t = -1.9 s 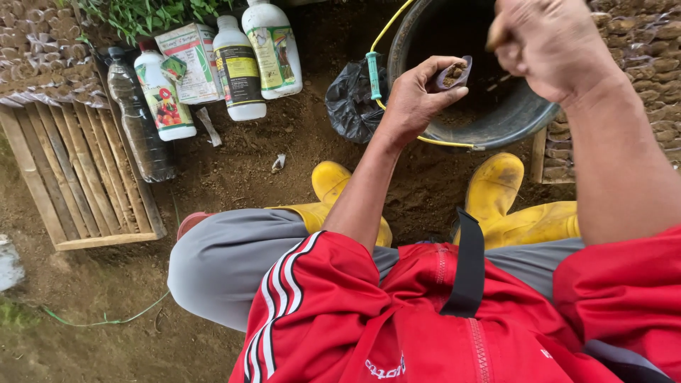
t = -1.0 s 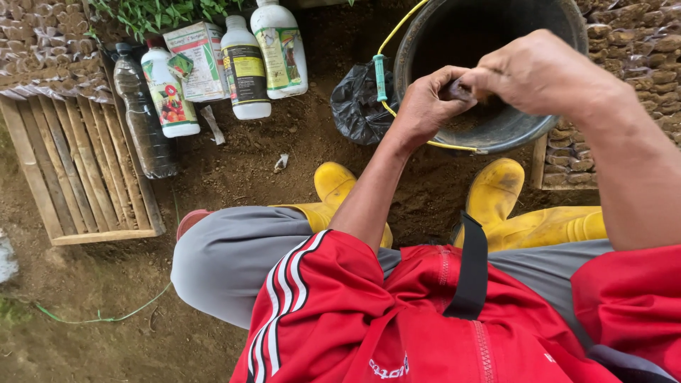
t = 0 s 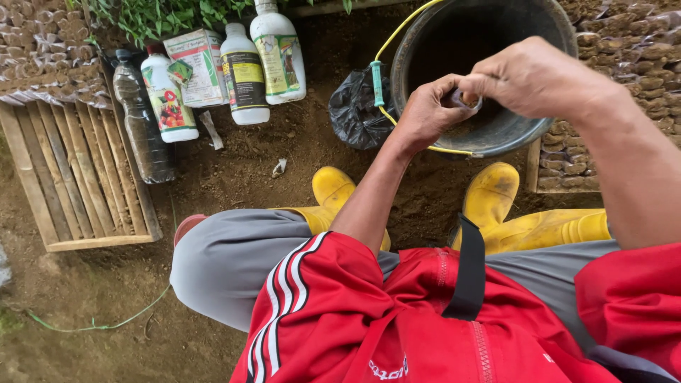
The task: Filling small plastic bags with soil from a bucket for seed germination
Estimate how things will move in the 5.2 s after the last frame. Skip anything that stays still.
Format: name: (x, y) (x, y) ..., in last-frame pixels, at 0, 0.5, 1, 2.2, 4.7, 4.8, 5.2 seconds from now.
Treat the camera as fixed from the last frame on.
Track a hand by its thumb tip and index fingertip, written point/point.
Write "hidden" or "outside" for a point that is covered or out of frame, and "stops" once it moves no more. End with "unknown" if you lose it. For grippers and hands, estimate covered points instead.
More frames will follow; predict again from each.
small clear plastic seedling bag: (466, 100) (472, 96) (470, 95) (461, 79) hidden hidden hidden
left hand: (476, 109)/(475, 99) (482, 111)/(486, 88) (489, 109)/(485, 92) (470, 97)/(467, 37) (418, 80)/(430, 62) (396, 71)/(403, 50) (392, 80)/(386, 60)
right hand: (463, 84)/(471, 101) outside/(527, 45) (516, 6)/(508, 64) (475, 97)/(472, 54) unknown

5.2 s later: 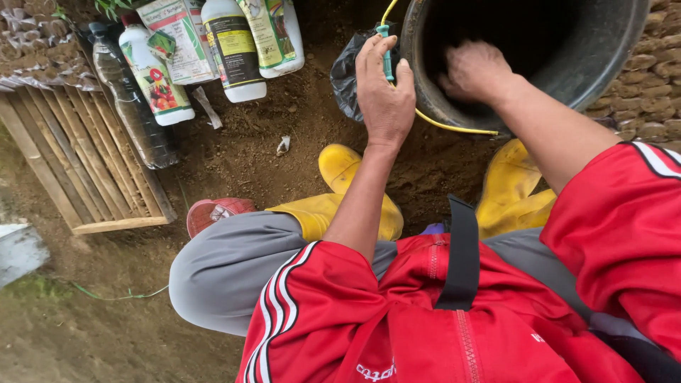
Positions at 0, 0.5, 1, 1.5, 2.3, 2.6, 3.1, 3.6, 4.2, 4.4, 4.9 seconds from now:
small clear plastic seedling bag: hidden hidden (505, 20) (480, 48) (487, 39) (488, 40) (484, 48) (491, 38) (494, 32) (493, 38) (497, 37)
left hand: (400, 62)/(392, 39) (400, 65)/(392, 45) (368, 70)/(363, 56) (489, 64)/(466, 51) (475, 50)/(480, 53) (465, 47)/(469, 45) (469, 54)/(469, 39) (471, 49)/(470, 45) (459, 56)/(464, 40) (461, 57)/(467, 42) (480, 56)/(476, 50)
right hand: (439, 76)/(454, 63) (468, 93)/(462, 82) (509, 27)/(496, 4) (504, 19)/(479, 27) (508, 42)/(507, 44) (530, 62)/(514, 4) (498, 51)/(499, 47) (512, 29)/(495, 35) (505, 32)/(499, 28) (506, 29)/(493, 33) (502, 36)/(505, 33)

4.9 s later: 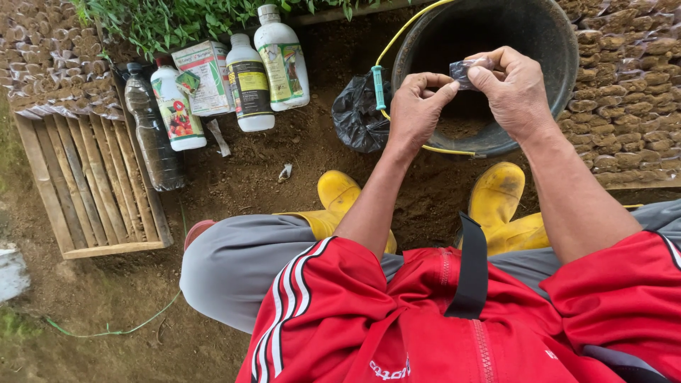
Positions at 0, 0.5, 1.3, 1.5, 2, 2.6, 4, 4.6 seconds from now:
small clear plastic seedling bag: (467, 72) (457, 68) (461, 66) (461, 68) (460, 67) (437, 70) (446, 88) (446, 86)
left hand: (456, 86)/(452, 83) (452, 80)/(453, 78) (442, 92)/(453, 61) (439, 88)/(449, 65) (441, 86)/(451, 64) (428, 91)/(438, 63) (435, 109)/(450, 91) (439, 112)/(454, 90)
right hand: (471, 71)/(473, 69) (468, 73)/(465, 73) (470, 71)/(468, 75) (469, 70)/(467, 74) (470, 70)/(470, 74) (466, 103)/(477, 92) (511, 20)/(497, 33) (482, 25)/(471, 47)

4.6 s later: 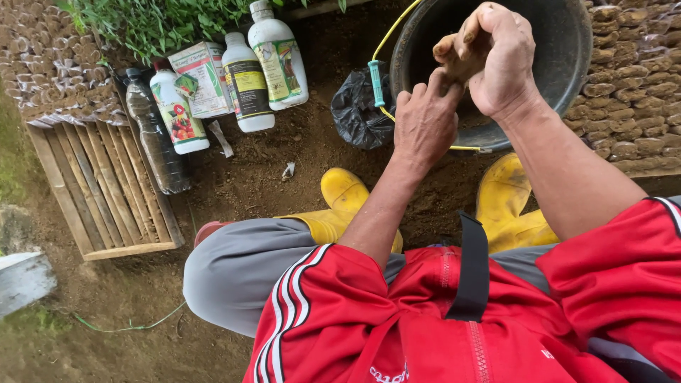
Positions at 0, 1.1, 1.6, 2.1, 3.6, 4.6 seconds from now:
small clear plastic seedling bag: (448, 81) (455, 72) (462, 67) (448, 68) (462, 90) (458, 75)
left hand: (441, 109)/(456, 85) (465, 100)/(458, 65) (471, 91)/(470, 64) (464, 86)/(457, 56) (476, 103)/(476, 79) (477, 91)/(474, 59)
right hand: (481, 18)/(470, 43) (446, 86)/(446, 69) (511, 81)/(467, 38) (490, 60)/(490, 69) outside/(506, 30) (500, 49)/(459, 70)

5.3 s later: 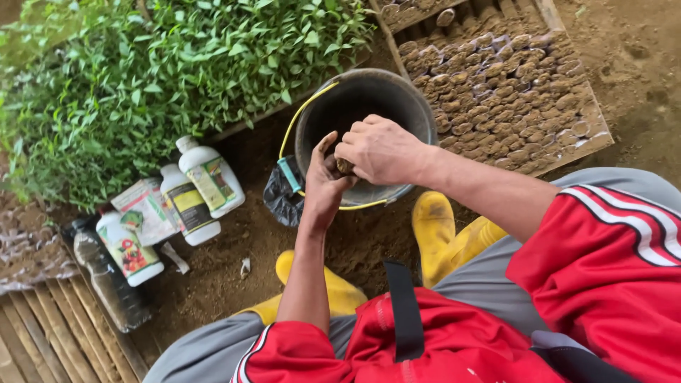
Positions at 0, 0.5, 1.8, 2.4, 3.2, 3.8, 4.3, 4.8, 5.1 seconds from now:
small clear plastic seedling bag: (343, 164) (464, 15) hidden hidden hidden hidden hidden hidden hidden
small clear plastic seedling bag: hidden hidden hidden (373, 142) (349, 148) (349, 151) (350, 148) (344, 144) (343, 146)
left hand: (356, 179)/(335, 137) (379, 178)/(366, 159) (369, 179)/(363, 168) (374, 184)/(365, 175) (338, 154)/(344, 151) (332, 157)/(337, 152) (348, 160)/(345, 151) (343, 154)/(340, 148) (342, 155)/(340, 148)
right hand: (356, 170)/(351, 155) (460, 24)/(461, 16) unknown

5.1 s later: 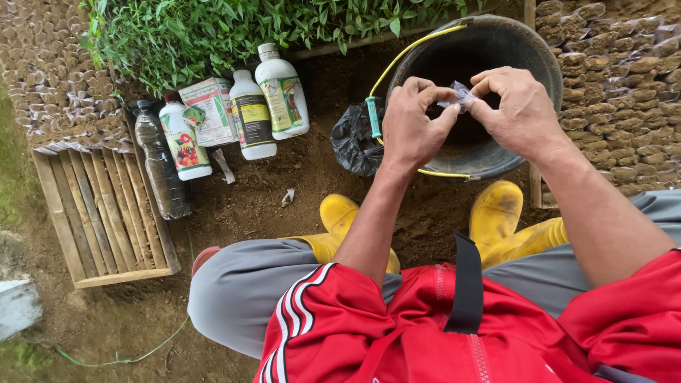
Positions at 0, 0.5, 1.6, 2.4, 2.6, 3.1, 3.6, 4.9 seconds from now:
small clear plastic seedling bag: (458, 97) (461, 101) (419, 98) (422, 99) (424, 101) (442, 118) (435, 111) (439, 106)
left hand: (457, 106)/(456, 97) (455, 120)/(464, 93) (414, 119)/(421, 92) (411, 124)/(424, 96) (414, 126)/(429, 101) (431, 134)/(446, 119) (430, 133)/(439, 128) (452, 131)/(446, 100)
right hand: (465, 101)/(474, 100) (469, 97)/(470, 97) (443, 120)/(447, 126) (431, 118)/(433, 127) (458, 95)/(446, 104) (496, 37)/(479, 58) (471, 54)/(461, 86) (437, 123)/(427, 100)

